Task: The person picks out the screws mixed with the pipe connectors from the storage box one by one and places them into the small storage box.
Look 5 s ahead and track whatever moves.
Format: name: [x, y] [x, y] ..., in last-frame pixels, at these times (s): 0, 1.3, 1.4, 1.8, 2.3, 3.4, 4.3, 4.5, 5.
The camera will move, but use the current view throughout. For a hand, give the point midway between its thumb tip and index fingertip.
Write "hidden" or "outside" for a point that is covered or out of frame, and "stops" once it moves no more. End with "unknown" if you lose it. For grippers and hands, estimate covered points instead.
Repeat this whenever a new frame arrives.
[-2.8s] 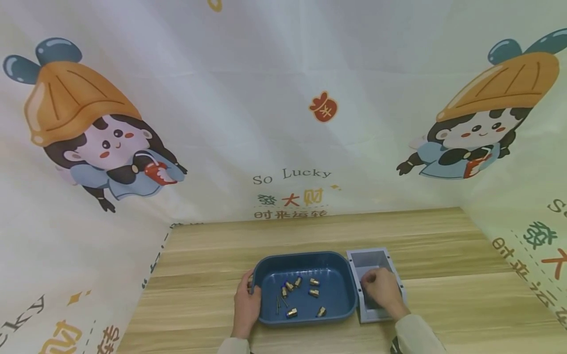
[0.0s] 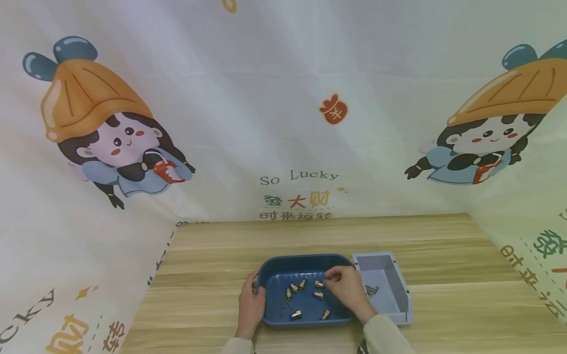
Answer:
small dark metal screw: [289, 305] [289, 305] [289, 305] [289, 305] hidden hidden [301, 290] [306, 289] [314, 288]
right hand: [315, 272] [293, 285] [292, 287] [285, 292] [280, 296] [287, 292] [298, 285] [301, 284] [308, 283]

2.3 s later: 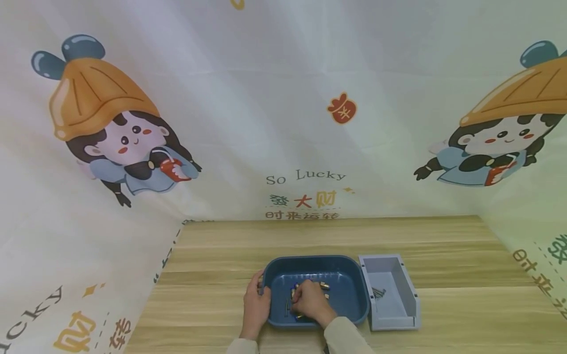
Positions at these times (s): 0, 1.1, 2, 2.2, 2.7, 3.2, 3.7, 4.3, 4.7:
small dark metal screw: hidden hidden [307, 291] [311, 290] [319, 289] [327, 284] [336, 278] [348, 271] [364, 270]
right hand: [285, 297] [292, 293] [303, 286] [306, 285] [313, 284] [320, 277] [329, 273] [341, 266] [355, 265]

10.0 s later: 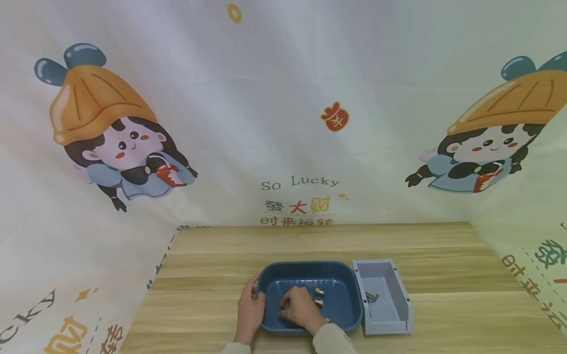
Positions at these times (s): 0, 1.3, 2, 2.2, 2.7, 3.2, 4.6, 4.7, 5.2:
small dark metal screw: hidden hidden hidden [286, 303] [296, 299] [306, 296] [336, 285] [338, 284] [351, 279]

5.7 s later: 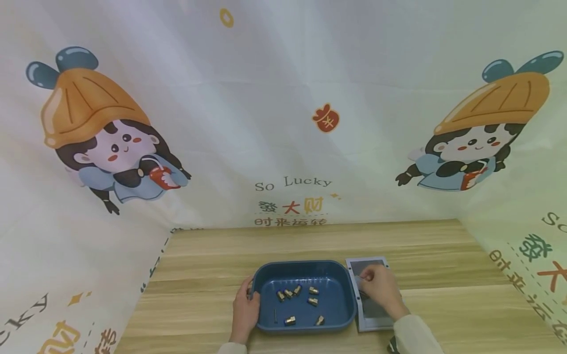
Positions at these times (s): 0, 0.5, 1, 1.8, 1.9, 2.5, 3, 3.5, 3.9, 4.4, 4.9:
right hand: [349, 272] [351, 278] [353, 283] unknown

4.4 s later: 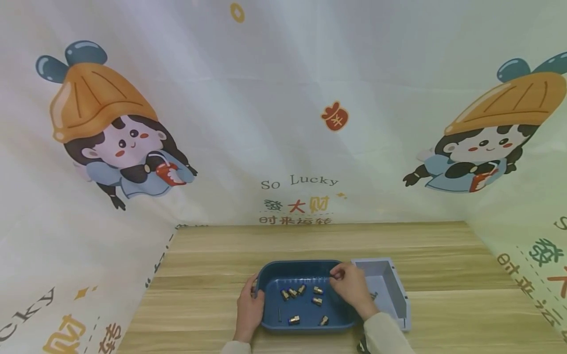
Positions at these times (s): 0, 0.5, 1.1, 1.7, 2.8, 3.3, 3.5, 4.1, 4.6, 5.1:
small dark metal screw: [279, 314] [279, 314] [279, 314] [279, 314] hidden [279, 309] [280, 309] [281, 303] [285, 295] [295, 288]
right hand: [321, 270] [310, 276] [298, 280] [286, 288] [272, 301] [275, 301] [276, 301] [276, 293] [279, 285] [290, 279]

